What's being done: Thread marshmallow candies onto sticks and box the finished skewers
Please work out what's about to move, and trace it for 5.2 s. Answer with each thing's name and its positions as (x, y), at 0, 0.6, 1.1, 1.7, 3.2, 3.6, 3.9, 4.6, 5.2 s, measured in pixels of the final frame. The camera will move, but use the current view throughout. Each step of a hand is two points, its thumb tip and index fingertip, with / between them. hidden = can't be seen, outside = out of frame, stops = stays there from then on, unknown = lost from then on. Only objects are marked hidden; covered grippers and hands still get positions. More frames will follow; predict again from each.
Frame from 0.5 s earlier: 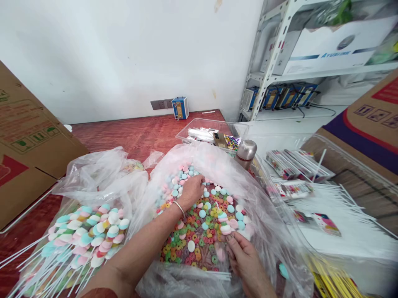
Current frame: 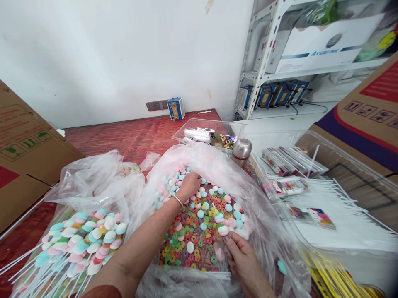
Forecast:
pastel marshmallow skewer: (222, 226) (233, 209) (223, 213) (215, 236) (198, 224) (179, 228) hidden hidden hidden
blue and white marshmallow: hidden (211, 196) (207, 213) (201, 208) hidden hidden hidden hidden hidden
left hand: (203, 179)/(200, 177) (209, 199)/(209, 195) (211, 217)/(209, 212) (202, 214)/(203, 205) (186, 202)/(194, 209) (166, 211)/(175, 209) (94, 212)/(94, 200) outside (181, 167)/(178, 146)
right hand: (223, 233)/(222, 244) (225, 222)/(223, 214) (222, 227)/(216, 227) (216, 251)/(211, 258) (203, 248)/(200, 244) (187, 249)/(184, 243) (194, 258)/(191, 257) (203, 266)/(201, 264) (225, 176)/(223, 169)

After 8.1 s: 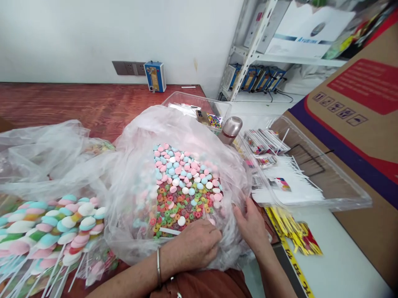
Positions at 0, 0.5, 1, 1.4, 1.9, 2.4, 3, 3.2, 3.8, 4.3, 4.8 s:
large translucent plastic candy bag: (180, 186) (179, 189) (179, 187) (177, 188) (177, 188) (189, 185) (192, 188) stops
light blue marshmallow: (231, 213) (231, 213) (231, 213) (231, 213) (240, 216) hidden hidden hidden hidden hidden hidden
small bunch of white sticks: (170, 231) (170, 231) (170, 231) hidden hidden hidden (168, 239) (169, 238) (182, 228) stops
left hand: (216, 247)/(214, 247) (217, 250)/(228, 246) (207, 254)/(209, 257) (197, 227)/(201, 228) (196, 229)/(201, 233) (210, 248)/(214, 248) (167, 255)/(169, 257) (165, 263)/(165, 266) (174, 222)/(178, 218) (168, 224)/(171, 233) (169, 221)/(173, 230)
right hand: (236, 205)/(237, 196) (238, 198)/(233, 200) (238, 201)/(232, 202) (261, 227)/(255, 218) (242, 216)/(238, 214) (216, 224)/(209, 209) (181, 236)/(180, 239) (183, 236)/(180, 238) (197, 237)/(190, 226) (203, 235)/(195, 225) (200, 229)/(192, 227)

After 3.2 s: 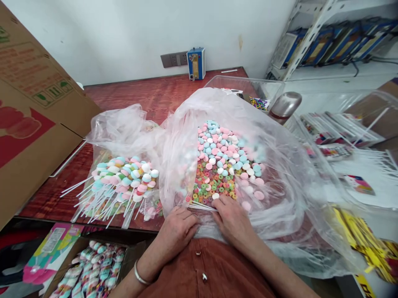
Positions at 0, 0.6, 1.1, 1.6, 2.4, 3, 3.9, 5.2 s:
small bunch of white sticks: (203, 207) (216, 199) (217, 198) (218, 197) (224, 189) (227, 192) stops
white skewer stick: hidden hidden hidden hidden (232, 195) (243, 179) (242, 182) (236, 171)
left hand: (198, 224)/(198, 227) (210, 189)/(213, 190) (205, 189)/(207, 199) (206, 188)/(208, 198) (229, 177)/(230, 186) (210, 160)/(212, 163) (212, 153)/(214, 152) (231, 163)/(228, 157)
right hand: (215, 209)/(213, 210) (230, 212)/(224, 201) (237, 210)/(229, 200) (235, 203)/(226, 199) (235, 197)/(223, 192) (244, 186)/(235, 189) (242, 187)/(240, 198) (240, 176)/(227, 180)

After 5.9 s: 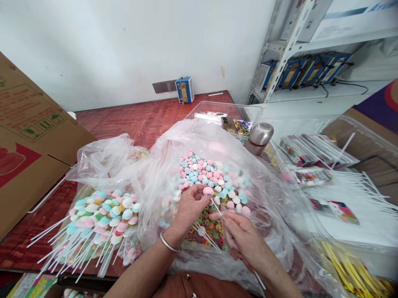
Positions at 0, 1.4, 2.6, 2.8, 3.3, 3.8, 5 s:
white skewer stick: (220, 212) (222, 219) (216, 219) (216, 220) (220, 226) (231, 221) (246, 220)
pink marshmallow: (208, 191) (217, 214) (211, 214) (212, 214) (216, 222) (227, 216) (242, 215)
left hand: (211, 196)/(210, 189) (203, 207)/(204, 208) (202, 203)/(199, 206) (207, 208)/(202, 210) (213, 216)/(214, 217) (206, 201)/(206, 202) (222, 197)/(224, 195)
right hand: (219, 214)/(209, 217) (226, 224)/(226, 230) (218, 220)/(220, 234) (219, 222)/(217, 235) (224, 230)/(218, 233) (228, 220)/(225, 231) (243, 221)/(236, 226)

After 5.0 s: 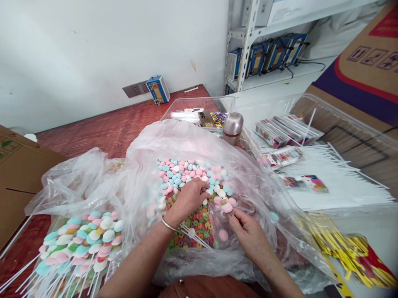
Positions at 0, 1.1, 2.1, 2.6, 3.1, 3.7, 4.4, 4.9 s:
white skewer stick: (231, 213) (218, 202) (214, 221) (212, 218) (215, 209) (224, 237) (206, 229) (206, 216)
pink marshmallow: (227, 208) hidden (209, 213) (209, 209) (212, 203) (222, 229) (201, 222) (200, 212)
blue and white marshmallow: hidden (211, 200) (197, 192) (200, 193) (205, 193) (218, 215) (198, 215) (194, 206)
left hand: (208, 194)/(209, 191) (212, 207)/(211, 194) (199, 193)/(197, 189) (201, 197)/(201, 191) (199, 199)/(198, 192) (215, 201)/(225, 210) (195, 205)/(205, 210) (184, 210)/(185, 210)
right hand: (228, 214)/(224, 220) (213, 204)/(208, 197) (212, 223)/(211, 235) (209, 219)/(203, 221) (211, 210)/(208, 218) (225, 242)/(225, 248) (209, 231)/(206, 235) (209, 217)/(212, 225)

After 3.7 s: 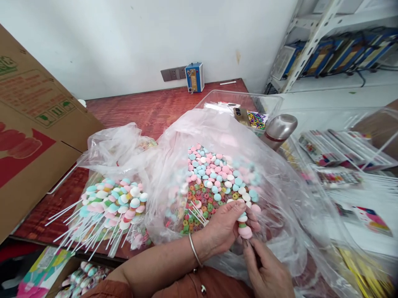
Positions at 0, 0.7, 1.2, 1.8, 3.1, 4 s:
white skewer stick: (246, 241) (227, 226) (224, 214) (222, 207) (233, 221) (229, 221)
pink marshmallow: (245, 232) (223, 219) (219, 208) (217, 204) (227, 213) (224, 212)
blue and white marshmallow: (243, 218) (220, 210) (214, 201) (211, 198) (219, 202) (215, 202)
left hand: (247, 203)/(253, 215) (222, 200)/(230, 209) (204, 202)/(204, 202) (200, 198)/(204, 195) (210, 193)/(208, 196) (214, 187)/(222, 196)
right hand: (244, 246)/(241, 251) (229, 229)/(222, 231) (229, 216)/(230, 224) (229, 210)/(231, 220) (232, 226)/(230, 235) (230, 229)/(224, 218)

